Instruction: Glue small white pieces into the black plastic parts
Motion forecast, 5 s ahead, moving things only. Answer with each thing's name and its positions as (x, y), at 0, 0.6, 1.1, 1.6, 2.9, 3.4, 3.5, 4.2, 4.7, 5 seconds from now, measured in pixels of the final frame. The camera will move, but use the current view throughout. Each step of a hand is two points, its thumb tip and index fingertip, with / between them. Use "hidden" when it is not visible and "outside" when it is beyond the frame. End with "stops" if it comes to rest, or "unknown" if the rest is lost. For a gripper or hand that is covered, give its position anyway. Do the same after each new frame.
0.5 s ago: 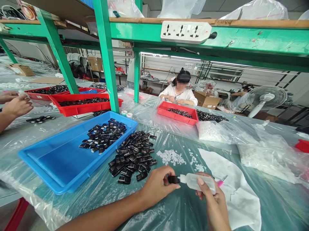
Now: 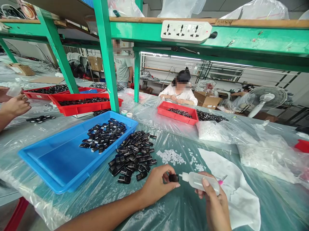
translucent glue bottle: (201, 182) (195, 175) stops
pink-handled needle tool: (221, 182) (221, 182) (221, 182) (220, 183) hidden (245, 189) (251, 189) (226, 180) (206, 178) (204, 179)
black plastic part: (174, 178) (174, 178) (175, 178) (180, 192) (179, 191) (177, 185) (178, 185) (180, 187) (184, 189) (184, 191)
left hand: (180, 186)/(176, 180) (179, 185)/(177, 179) (179, 185)/(178, 180) (184, 200)/(188, 196) (183, 200)/(187, 192) (180, 190)/(183, 185) unknown
right hand: (203, 178)/(199, 175) (191, 176)/(196, 170) (208, 181)/(204, 171) (223, 185)/(215, 182) unknown

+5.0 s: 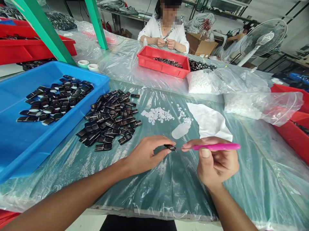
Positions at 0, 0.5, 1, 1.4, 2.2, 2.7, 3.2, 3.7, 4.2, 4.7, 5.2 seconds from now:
pink-handled needle tool: (211, 148) (212, 169) (212, 160) (211, 150) (213, 148) (214, 122) (210, 128) (206, 134) stops
black plastic part: (170, 148) (168, 142) (167, 140) (168, 143) (166, 140) (164, 140) (166, 144) (168, 153) stops
left hand: (170, 148)/(178, 145) (168, 144)/(175, 141) (166, 143)/(174, 139) (164, 144)/(174, 140) (169, 143)/(174, 140) (169, 144)/(172, 140) (169, 147)/(175, 144) (170, 159)/(176, 154) (171, 160)/(174, 152) (175, 158)/(171, 151) unknown
right hand: (201, 148)/(205, 141) (192, 165)/(196, 159) (196, 158)/(200, 154) (200, 150)/(205, 146) (200, 150)/(205, 146) (210, 124)/(210, 125) (201, 123)/(199, 121) (178, 117)/(176, 113) (165, 113)/(162, 109) (168, 96)/(168, 93) (169, 104)/(173, 104)

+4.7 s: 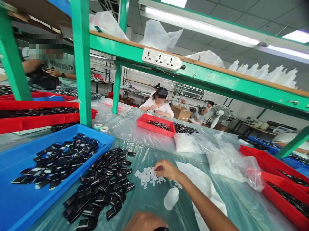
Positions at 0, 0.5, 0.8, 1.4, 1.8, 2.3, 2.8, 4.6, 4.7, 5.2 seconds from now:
black plastic part: (162, 229) (163, 230) outside (162, 219) (160, 213) (160, 212) (158, 212) (152, 202) stops
small white plastic piece: hidden (163, 165) (183, 165) (174, 206) (167, 209) (168, 208) (165, 208) (156, 198) stops
right hand: (162, 159)/(161, 156) (162, 166)/(166, 166) (183, 169)/(183, 165) (177, 218)/(175, 204) (172, 219)/(168, 206) (171, 216)/(169, 205) (169, 220)/(165, 206) unknown

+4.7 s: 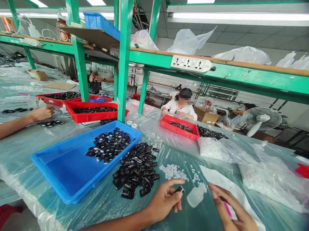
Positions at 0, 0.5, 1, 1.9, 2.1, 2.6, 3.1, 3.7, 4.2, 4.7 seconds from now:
black plastic part: (178, 190) (177, 191) (181, 195) (183, 198) (181, 198) (176, 195) (180, 194) (180, 192) (168, 173) hidden
small white plastic piece: (182, 188) (182, 190) (183, 192) (187, 196) (185, 194) (180, 191) (183, 191) (182, 189) hidden hidden
left hand: (184, 193)/(184, 185) (184, 194)/(182, 191) (186, 198)/(184, 191) (189, 202)/(191, 209) (188, 200)/(191, 210) (186, 196)/(186, 206) (187, 199)/(190, 203) (188, 196)/(188, 200) (174, 177)/(171, 171) (133, 137)/(124, 127)

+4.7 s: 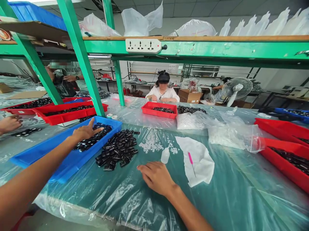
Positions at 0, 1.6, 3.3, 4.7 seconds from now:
left hand: (105, 126)/(97, 121) (89, 205)/(98, 185) (127, 167)/(134, 155) (135, 128)/(135, 131)
right hand: (144, 172)/(139, 171) (149, 167)/(142, 166) unknown

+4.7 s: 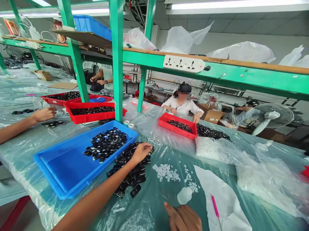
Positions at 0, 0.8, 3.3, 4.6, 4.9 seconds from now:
black plastic part: (151, 150) (163, 164) (162, 174) (164, 189) (163, 187)
left hand: (154, 146)/(153, 148) (164, 162)/(166, 159) (164, 171)/(168, 173) (168, 192)/(170, 191) (167, 192)/(168, 187)

